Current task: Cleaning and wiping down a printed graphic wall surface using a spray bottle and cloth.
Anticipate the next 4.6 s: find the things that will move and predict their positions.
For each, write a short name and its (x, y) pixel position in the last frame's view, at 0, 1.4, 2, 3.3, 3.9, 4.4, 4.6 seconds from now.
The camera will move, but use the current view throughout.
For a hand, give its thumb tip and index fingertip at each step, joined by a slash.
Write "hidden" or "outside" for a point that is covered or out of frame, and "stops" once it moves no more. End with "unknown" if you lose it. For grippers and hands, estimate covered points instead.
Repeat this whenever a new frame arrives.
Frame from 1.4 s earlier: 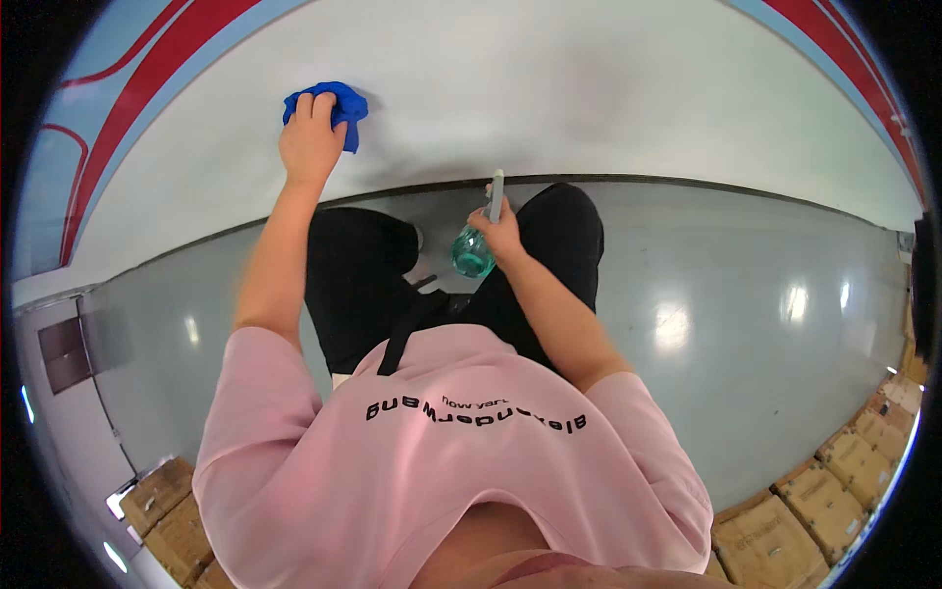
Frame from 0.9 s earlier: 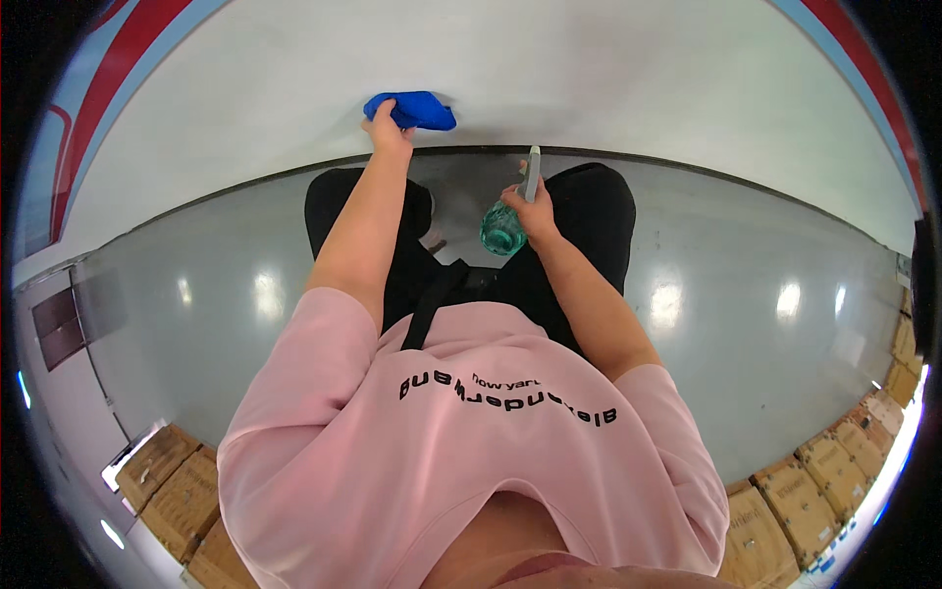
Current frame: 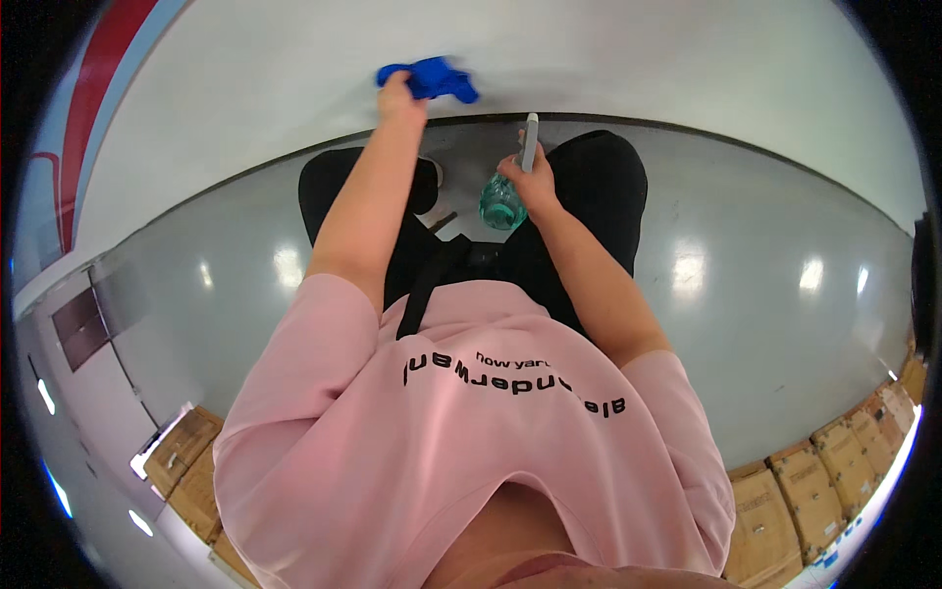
blue cleaning cloth: (430, 80) (462, 71) (457, 77) (438, 43) (424, 81) (443, 72) (465, 76)
left hand: (403, 69)/(404, 66) (431, 63)/(433, 59) (436, 64)/(437, 59) (399, 33)/(401, 20) (398, 67)/(401, 62) (418, 60)/(420, 55) (450, 58)/(453, 53)

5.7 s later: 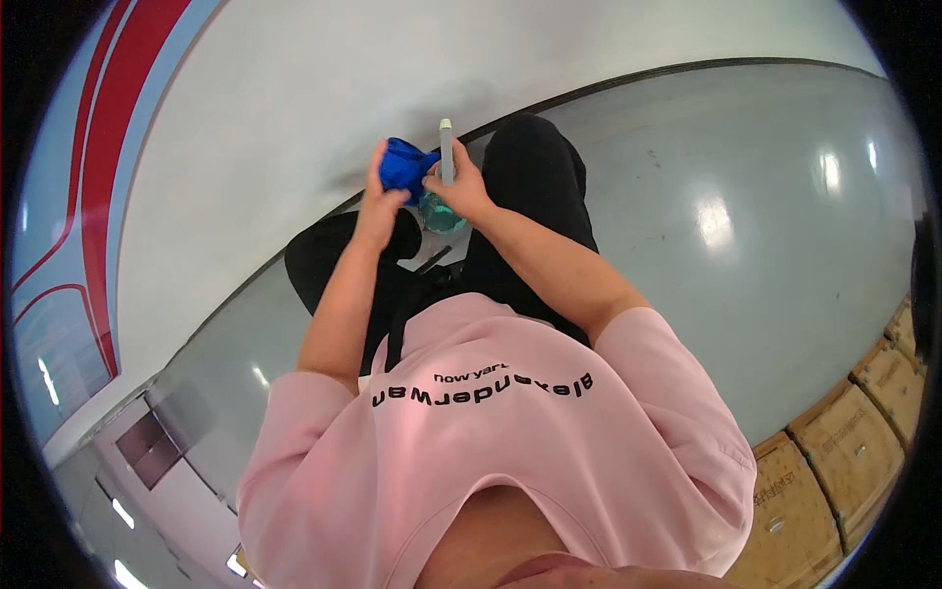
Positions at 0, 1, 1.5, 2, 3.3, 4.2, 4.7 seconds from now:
blue cleaning cloth: (405, 166) (404, 190) (463, 95) (462, 114) (458, 92) (445, 47) (470, 78)
green spray bottle: (443, 202) (423, 270) (382, 259) (394, 257) (403, 259) stops
left hand: (405, 195)/(379, 144) (430, 276)/(393, 208) (390, 258)/(356, 205) (403, 254)/(383, 209) (409, 254)/(395, 211) (410, 258)/(398, 212) (416, 255)/(404, 208)
right hand: (423, 184)/(444, 139) (411, 203)/(400, 185) (474, 89)/(485, 94) (463, 103)/(477, 112) (453, 89)/(474, 88) (440, 47)/(461, 38) (467, 63)/(468, 82)

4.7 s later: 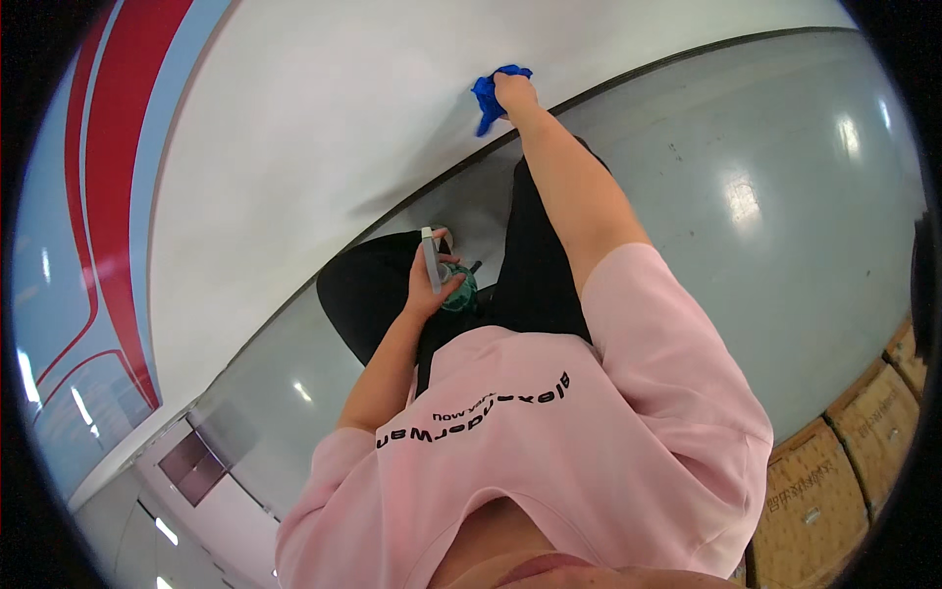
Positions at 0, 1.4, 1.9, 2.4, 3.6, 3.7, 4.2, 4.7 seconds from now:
blue cleaning cloth: (493, 91) (469, 94) (472, 90) (514, 75) (585, 83) (610, 73) (589, 98) (566, 78)
green spray bottle: (450, 281) (457, 281) (457, 277) (460, 277) (475, 272) stops
left hand: (460, 280)/(443, 234) (467, 278)/(447, 234) (467, 277)/(451, 232) (470, 277)/(453, 231) (479, 277)/(470, 230) stops
right hand: (488, 76)/(491, 95) (468, 89)/(486, 85) (474, 83)/(485, 82) (524, 60)/(536, 69) (588, 77)/(593, 77) (620, 69)/(624, 71) (599, 90)/(606, 92) (573, 72)/(582, 75)

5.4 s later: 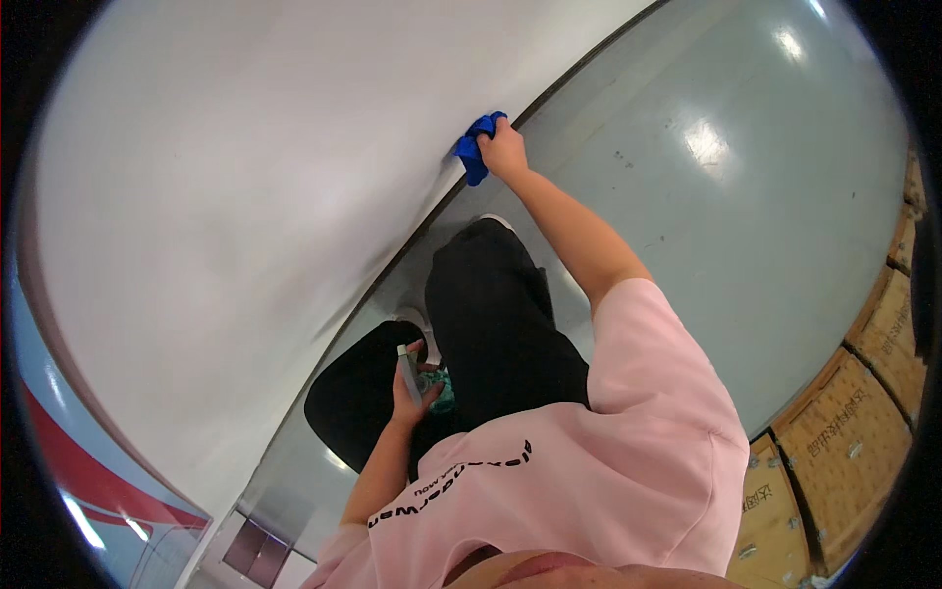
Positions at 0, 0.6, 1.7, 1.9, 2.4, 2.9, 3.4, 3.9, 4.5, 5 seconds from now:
blue cleaning cloth: (474, 144) (441, 76) outside (533, 10) outside (425, 30) (193, 219) (175, 422) (261, 331) (210, 420)
green spray bottle: (430, 386) (430, 393) (433, 381) (420, 385) (393, 390) (394, 384) (403, 377) (403, 386) (402, 390) (395, 397)
left hand: (442, 388)/(417, 345) (439, 393)/(414, 354) (440, 379)/(405, 342) (425, 381)/(390, 345) (397, 388)/(358, 360) (383, 377)/(342, 356) (390, 367)/(354, 342) (397, 379)/(359, 345) (398, 383)/(357, 347) (394, 390)/(352, 357)
right hand: (479, 136)/(492, 129) (421, 89)/(461, 48) outside (541, 18)/outside outside (444, 48)/outside (224, 236)/(156, 190) (191, 413)/(181, 440) (286, 338)/(284, 345) (220, 413)/(211, 430)

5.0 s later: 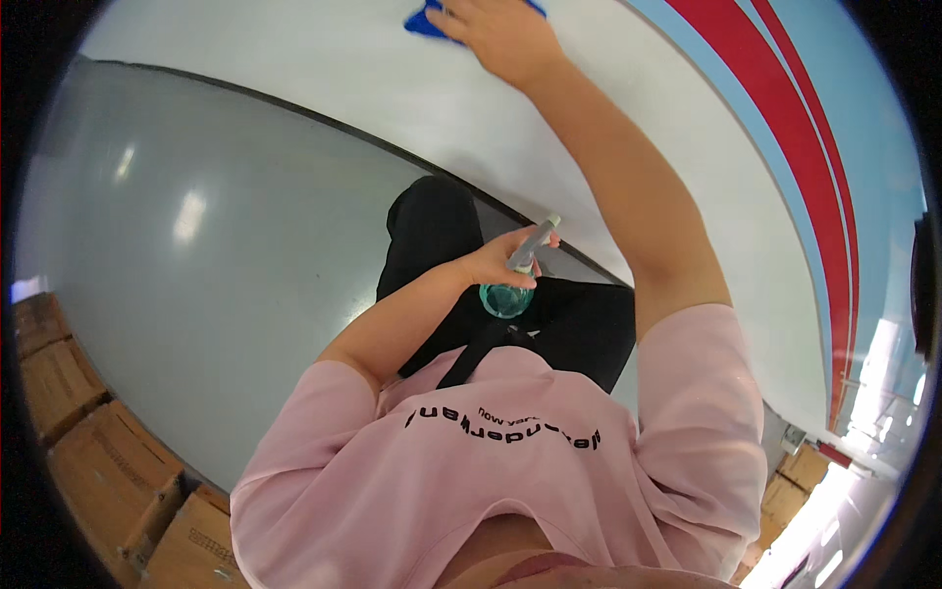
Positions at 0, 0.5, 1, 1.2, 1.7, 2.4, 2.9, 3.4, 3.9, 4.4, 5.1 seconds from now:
blue cleaning cloth: (456, 15) (513, 135) (435, 82) (498, 136) (379, 42) (385, 65) (444, 98) (413, 84) (422, 81) (407, 88) (400, 92)
left hand: (531, 285)/(553, 238) (533, 294)/(559, 245) (532, 297)/(565, 251) (537, 296)/(567, 254) (533, 299)/(565, 254) (530, 302)/(562, 244) (528, 303)/(566, 248) stops
right hand: (462, 36)/(431, 8) (521, 161)/(523, 159) (438, 105)/(431, 99) (502, 159)/(506, 157) (383, 65)/(380, 61) (389, 84)/(386, 79) (452, 121)/(442, 113) (418, 102)/(410, 94) (427, 99)/(413, 91) (413, 101)/(403, 96) (406, 102)/(396, 99)

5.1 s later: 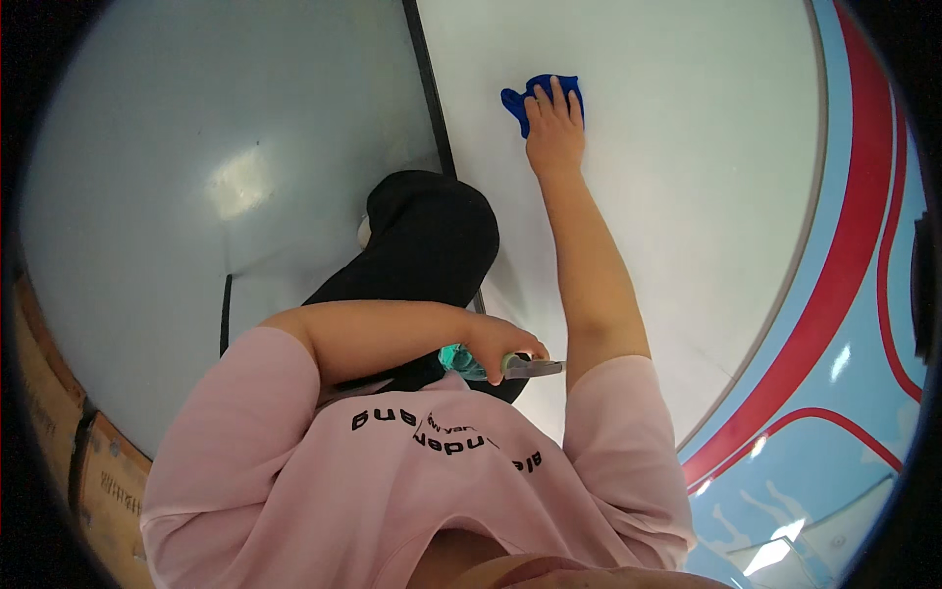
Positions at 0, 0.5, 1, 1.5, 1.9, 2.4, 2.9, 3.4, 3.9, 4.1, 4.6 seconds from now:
blue cleaning cloth: (545, 100) (708, 90) (698, 315) (737, 344) (762, 358) (759, 437) (642, 498) (699, 437) (649, 429) (618, 454) (651, 442)
green spray bottle: (477, 362) (470, 355) (470, 346) (460, 321) (456, 304) stops
left hand: (490, 381)/(543, 362) (486, 378)/(541, 354) (482, 365)/(533, 347) (472, 330)/(509, 311) (465, 310)/(500, 290) (467, 311)/(500, 287) (465, 309)/(499, 288) (462, 298)/(494, 277) stops
right hand: (539, 115)/(532, 99) (689, 113)/(694, 70) (677, 327)/(704, 301) (695, 332)/(736, 324) (739, 351)/(776, 359) (739, 424)/(769, 445) (643, 485)/(650, 493) (681, 411)/(708, 441) (640, 424)/(657, 425) (612, 447)/(626, 456) (645, 414)/(665, 450)

